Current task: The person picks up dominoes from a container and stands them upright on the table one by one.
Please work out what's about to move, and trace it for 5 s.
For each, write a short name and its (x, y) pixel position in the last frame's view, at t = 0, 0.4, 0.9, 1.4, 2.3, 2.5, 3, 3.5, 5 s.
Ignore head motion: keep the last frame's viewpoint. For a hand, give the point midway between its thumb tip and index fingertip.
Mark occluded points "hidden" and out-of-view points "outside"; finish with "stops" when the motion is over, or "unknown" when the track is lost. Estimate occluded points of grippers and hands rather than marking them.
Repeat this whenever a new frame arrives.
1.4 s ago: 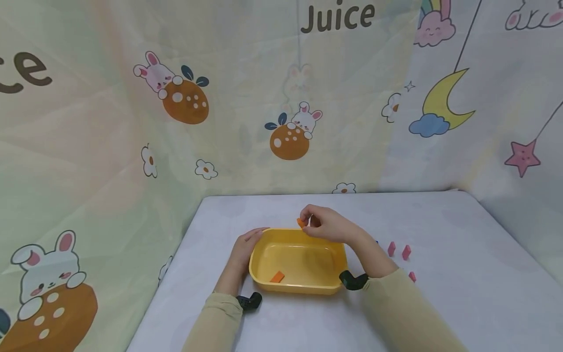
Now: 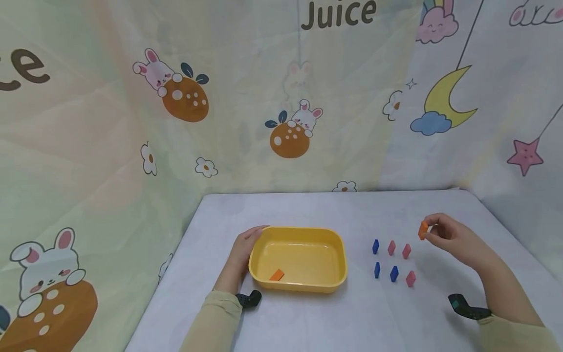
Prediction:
orange domino: (423, 231) (424, 248) (421, 254) stops
right hand: (428, 232) (427, 250) (425, 256) (425, 258) (422, 257) (423, 256) (425, 246) (409, 228) (291, 249)

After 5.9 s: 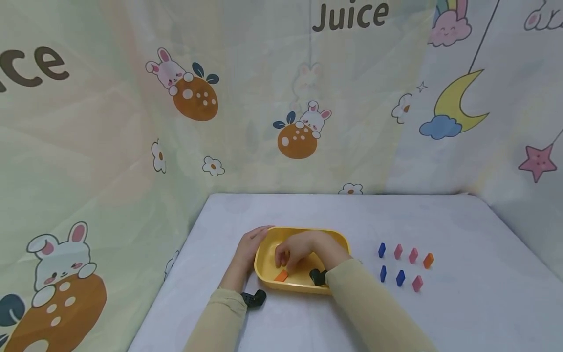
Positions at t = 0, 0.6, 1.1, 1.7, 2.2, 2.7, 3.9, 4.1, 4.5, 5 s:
orange domino: (281, 277) (282, 277) (280, 276) (281, 257) (288, 246) (300, 240) (393, 234) (421, 235) (442, 265) (438, 280)
right hand: (284, 271) (284, 274) (285, 273) (288, 256) (296, 247) (306, 239) (398, 232) (428, 235) (449, 264) (444, 280)

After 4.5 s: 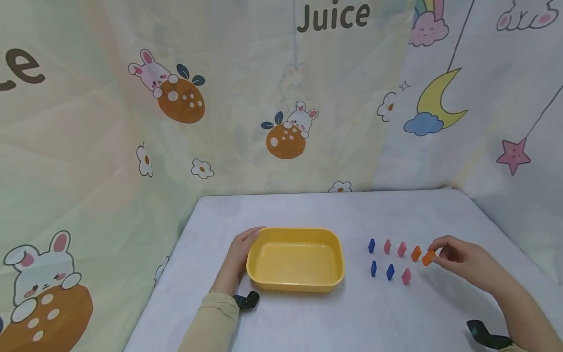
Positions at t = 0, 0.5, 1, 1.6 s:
orange domino: (428, 257) (426, 272) (424, 276) (425, 276)
right hand: (435, 256) (430, 272) stops

